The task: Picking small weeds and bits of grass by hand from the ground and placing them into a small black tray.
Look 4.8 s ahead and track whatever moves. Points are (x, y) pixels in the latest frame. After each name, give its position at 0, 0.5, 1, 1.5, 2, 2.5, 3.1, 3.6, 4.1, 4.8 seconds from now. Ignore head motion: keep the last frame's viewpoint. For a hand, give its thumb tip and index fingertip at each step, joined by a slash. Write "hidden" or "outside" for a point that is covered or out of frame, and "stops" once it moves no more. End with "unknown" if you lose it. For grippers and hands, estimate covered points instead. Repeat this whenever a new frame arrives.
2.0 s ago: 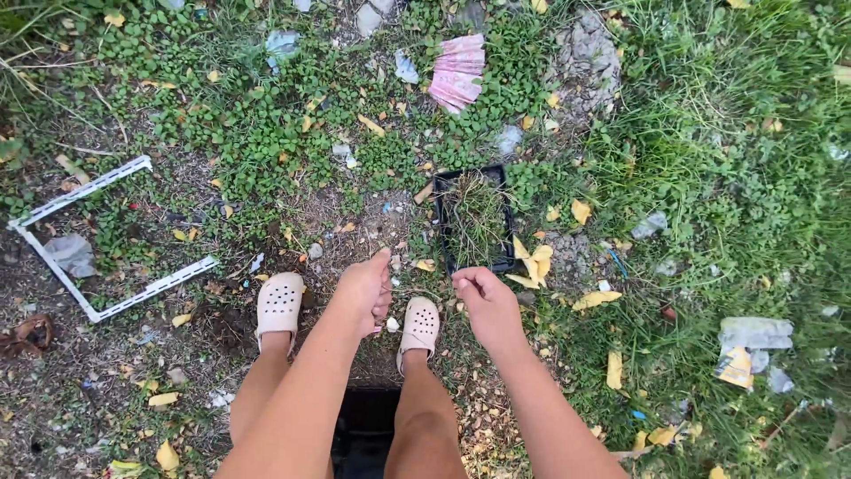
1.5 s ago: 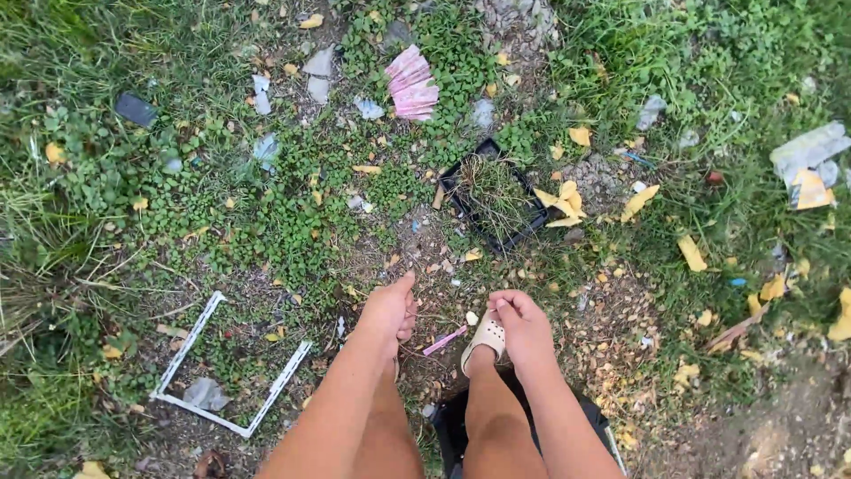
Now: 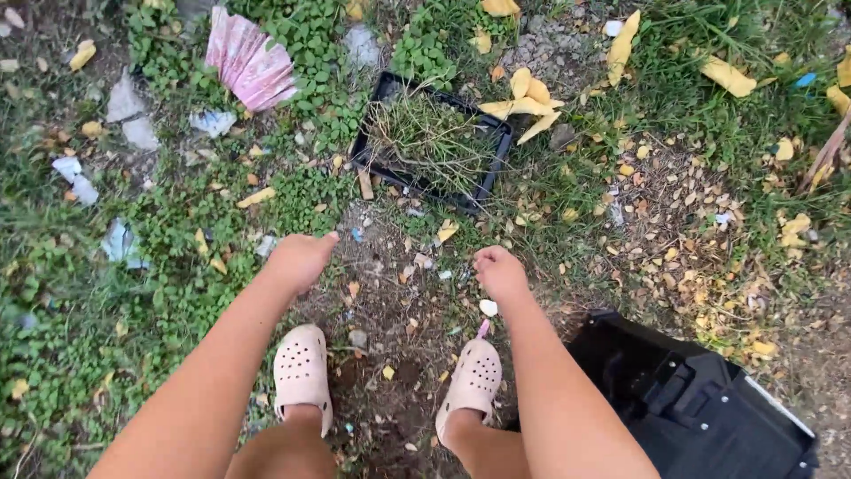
small bunch of green weeds: hidden hidden hidden hidden hidden (423, 236) (371, 253) (371, 252) (382, 255) (393, 252)
left hand: (334, 236)/(321, 263) (352, 229)/(338, 248) (353, 234)/(347, 251) (352, 232)/(344, 248) (383, 237)/(377, 252) (399, 244)/(402, 261) (376, 236)/(371, 249) (378, 236)/(372, 248) (389, 239)/(385, 251) (396, 234)/(404, 244)
right hand: (481, 262)/(476, 259) (447, 235)/(443, 231) (421, 223)/(424, 213) (434, 224)/(436, 214) (443, 224)/(452, 220) (414, 244)/(417, 244) (429, 221)/(428, 217) (438, 221)/(441, 213) (438, 219)/(444, 215) (391, 254)/(396, 246)

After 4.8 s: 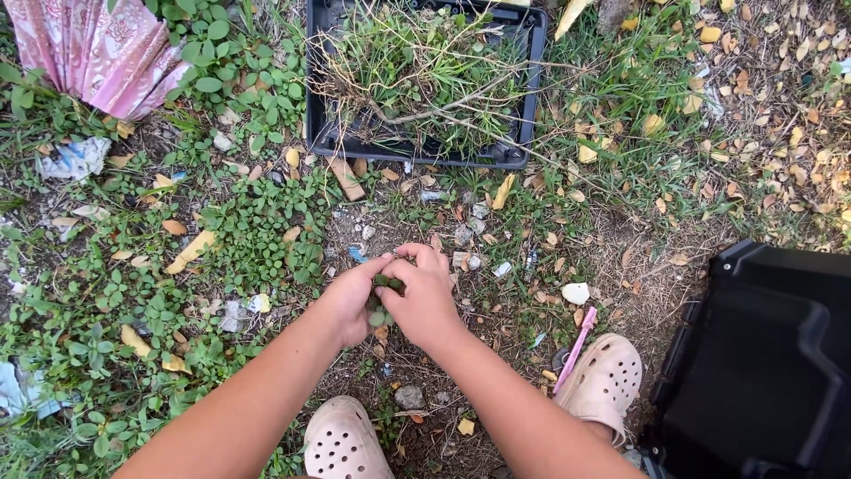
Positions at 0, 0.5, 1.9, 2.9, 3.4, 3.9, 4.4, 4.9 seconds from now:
left hand: (386, 255)/(400, 271) (382, 254)/(368, 277) (388, 254)/(375, 276) (387, 255)/(375, 277) (393, 254)/(380, 277) (396, 254)/(385, 277) (390, 252)/(407, 260) (379, 252)/(373, 277)
right hand: (382, 294)/(388, 280) (442, 214)/(440, 206) (440, 210)/(442, 206) (442, 224)/(440, 220) (433, 224)/(437, 215) (440, 213)/(440, 211) (382, 283)/(385, 276) (429, 221)/(412, 201)

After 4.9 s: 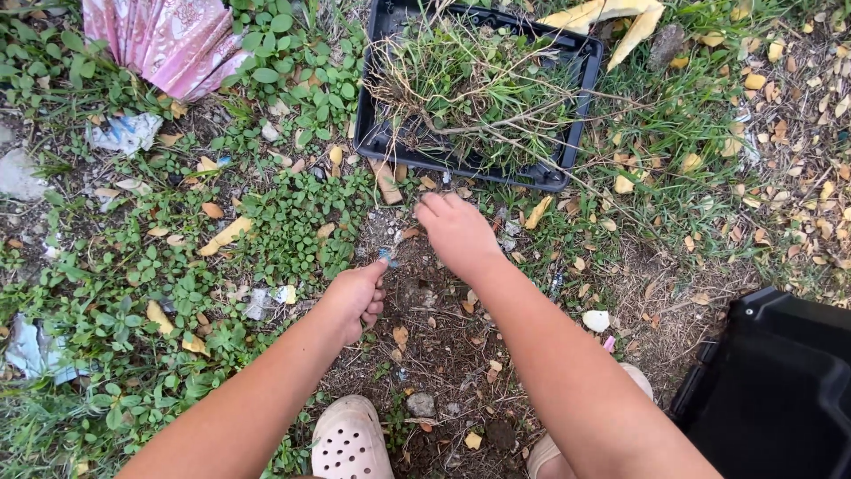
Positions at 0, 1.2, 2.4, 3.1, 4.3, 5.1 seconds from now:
left hand: (384, 259)/(377, 283) (385, 253)/(378, 277) (459, 123)/(444, 71) (352, 256)/(396, 200) (334, 285)/(347, 266) (349, 285)/(362, 273)
right hand: (436, 231)/(420, 210) (447, 187)/(460, 196) (510, 278)/(500, 262) (449, 273)/(451, 274) (479, 239)/(483, 231) (493, 237)/(500, 227)

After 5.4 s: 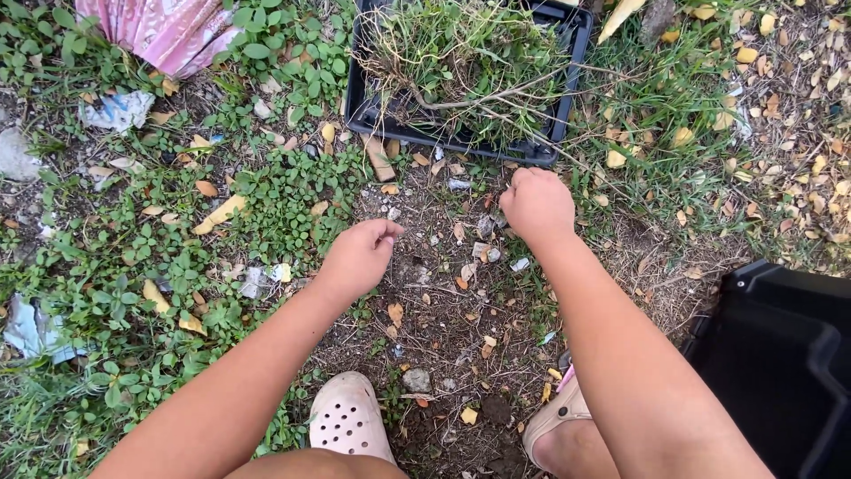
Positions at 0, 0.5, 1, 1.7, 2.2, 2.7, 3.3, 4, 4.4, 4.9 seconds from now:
small bunch of grass bits and leafy weeds: hidden (404, 270) (403, 269) (401, 268) hidden hidden hidden hidden (420, 271) (384, 263)
left hand: (390, 239)/(399, 230) (400, 235)/(416, 240) (388, 245)/(398, 251) (401, 224)/(416, 254) (408, 229)/(406, 253) (414, 232)/(411, 256) (420, 236)/(416, 258) (422, 239)/(419, 261) (425, 232)/(425, 252) (381, 220)/(383, 245)
right hand: (511, 193)/(520, 192) (415, 250)/(413, 243) (462, 211)/(466, 208) (410, 260)/(415, 255) (480, 205)/(474, 194) (499, 193)/(512, 185) (500, 184)/(510, 183) (532, 174)/(537, 176) (451, 246)/(460, 241) (420, 219)/(410, 196)

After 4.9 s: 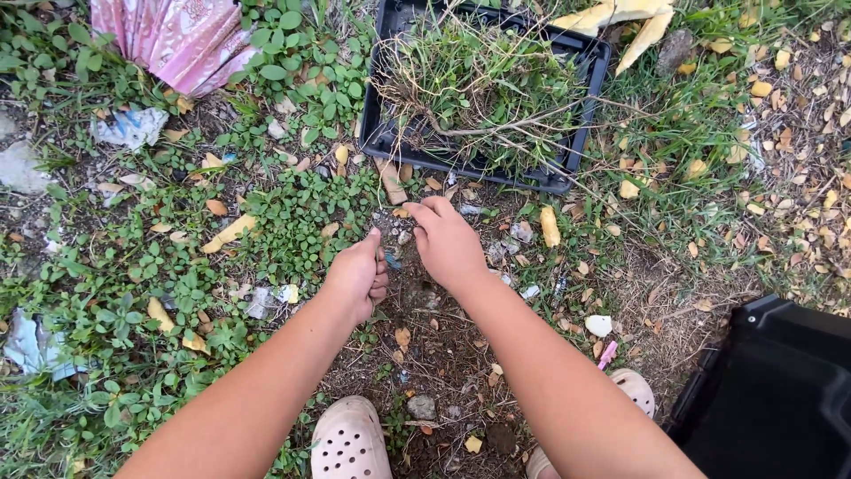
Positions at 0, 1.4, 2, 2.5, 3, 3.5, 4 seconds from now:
small bunch of grass bits and leafy weeds: (378, 273) (384, 270) hidden hidden (413, 295) hidden hidden
left hand: (376, 230)/(378, 255) (389, 239)/(391, 260) (403, 235)/(399, 262) (421, 243)/(414, 268) (425, 259)/(421, 285) (400, 280)/(389, 307) (290, 275)/(277, 312)
right hand: (417, 231)/(408, 208) (438, 204)/(440, 206) (492, 222)/(493, 217) (497, 217)/(502, 216) (452, 259)/(459, 253) (432, 305)/(424, 295) (360, 259)/(349, 247)

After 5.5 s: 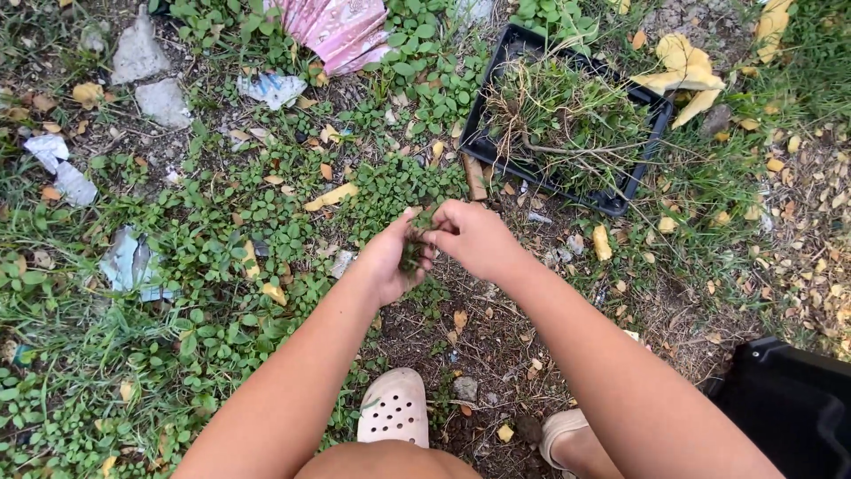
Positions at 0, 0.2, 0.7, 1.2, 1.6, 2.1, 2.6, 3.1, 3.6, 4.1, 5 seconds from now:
small bunch of grass bits and leafy weeds: (411, 253) (405, 237) (336, 263) (325, 278) (361, 258) (352, 269) (349, 281) (363, 275) (368, 278) (362, 284) (386, 275)
left hand: (415, 215)/(427, 242) (382, 191)/(421, 215) (331, 218)/(339, 246) (321, 229)/(328, 258) (344, 216)/(362, 235) (350, 230)/(351, 253) (349, 243)/(348, 266) (359, 235)/(372, 255) (371, 240)/(369, 267) (368, 247)/(364, 270) (388, 238)/(393, 264)
right hand: (430, 238)/(436, 230) (414, 252)/(423, 236) (433, 228)/(427, 224) (420, 212)/(425, 206) (374, 248)/(375, 241) (430, 234)/(427, 230) (426, 232)/(428, 227) (384, 253)/(390, 250) (434, 236)/(435, 231) (433, 237)/(434, 231) (396, 267)/(396, 268)

